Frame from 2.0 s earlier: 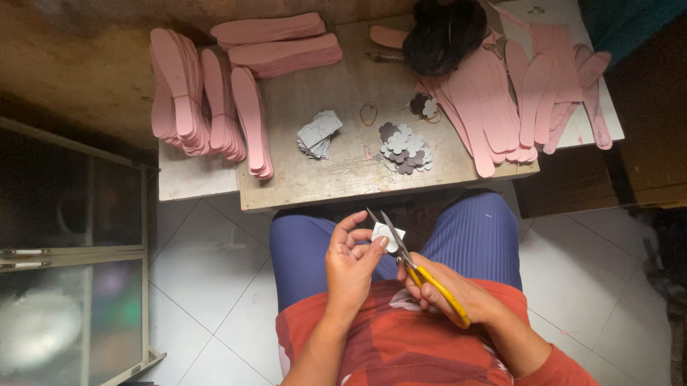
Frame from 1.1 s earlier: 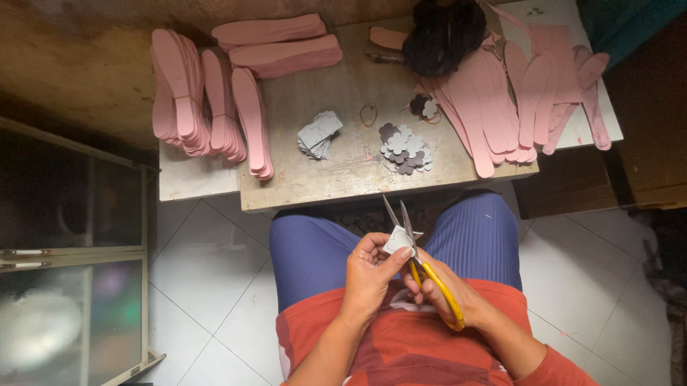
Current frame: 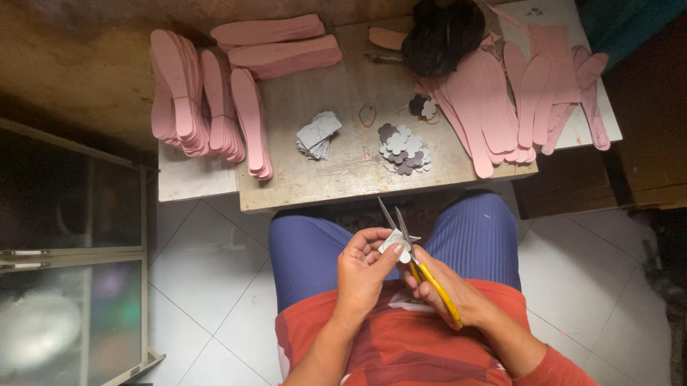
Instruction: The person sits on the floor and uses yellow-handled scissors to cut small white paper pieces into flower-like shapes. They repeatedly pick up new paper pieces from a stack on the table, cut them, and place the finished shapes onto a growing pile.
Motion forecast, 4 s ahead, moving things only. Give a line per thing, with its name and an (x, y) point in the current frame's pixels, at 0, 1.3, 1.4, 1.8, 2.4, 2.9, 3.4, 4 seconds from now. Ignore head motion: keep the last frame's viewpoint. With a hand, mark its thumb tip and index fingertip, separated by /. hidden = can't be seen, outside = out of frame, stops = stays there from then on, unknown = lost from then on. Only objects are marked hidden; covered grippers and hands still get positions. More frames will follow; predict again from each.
small white paper piece: (396, 246) (381, 240) (381, 238) (386, 242) (385, 239) (381, 238) stops
left hand: (397, 247)/(390, 233) (382, 239)/(370, 220) (387, 241)/(372, 220) (394, 246)/(380, 224) (391, 246)/(376, 222) (384, 242)/(368, 220) (390, 245)/(374, 221) (384, 242)/(369, 218)
right hand: (418, 288)/(397, 249) (411, 287)/(410, 280) (411, 284)/(408, 278) (416, 286)/(396, 256) (417, 284)/(408, 276) (414, 286)/(411, 280) (410, 291)/(407, 271) (418, 289)/(411, 278)

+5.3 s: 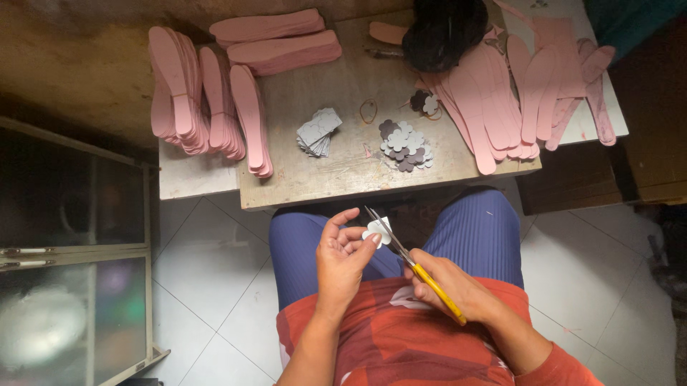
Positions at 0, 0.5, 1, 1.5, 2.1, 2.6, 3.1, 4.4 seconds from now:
small white paper piece: (377, 232) (382, 239) (378, 240) (389, 241) (398, 241) (401, 240) (395, 241) (389, 242)
left hand: (375, 237)/(357, 211) (379, 243)/(361, 213) (372, 243)/(352, 211) (385, 244)/(379, 231) (395, 243)/(390, 237) (402, 248)/(398, 240) (393, 240)/(390, 231) (387, 242)/(382, 229)
right hand: (412, 290)/(414, 276) (413, 296)/(412, 278) (413, 298)/(419, 283) (419, 289)/(396, 268) (422, 283)/(394, 254) (418, 286)/(397, 245) (412, 285)/(402, 266) (415, 287)/(406, 274)

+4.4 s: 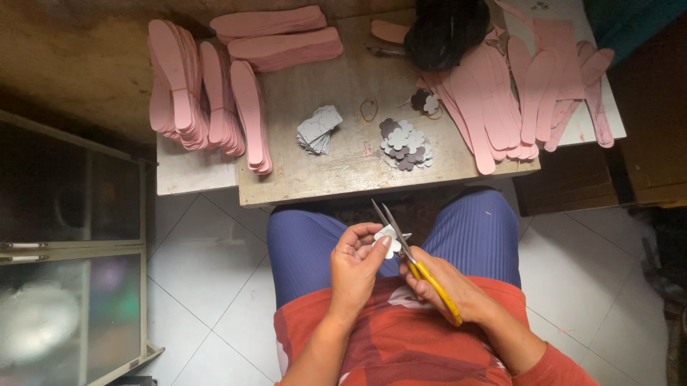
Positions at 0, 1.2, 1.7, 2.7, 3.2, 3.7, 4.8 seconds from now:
left hand: (386, 241)/(381, 227) (380, 241)/(371, 221) (375, 233)/(365, 218) (389, 241)/(378, 223) (380, 238)/(368, 220) (387, 241)/(373, 222) (382, 240)/(368, 219)

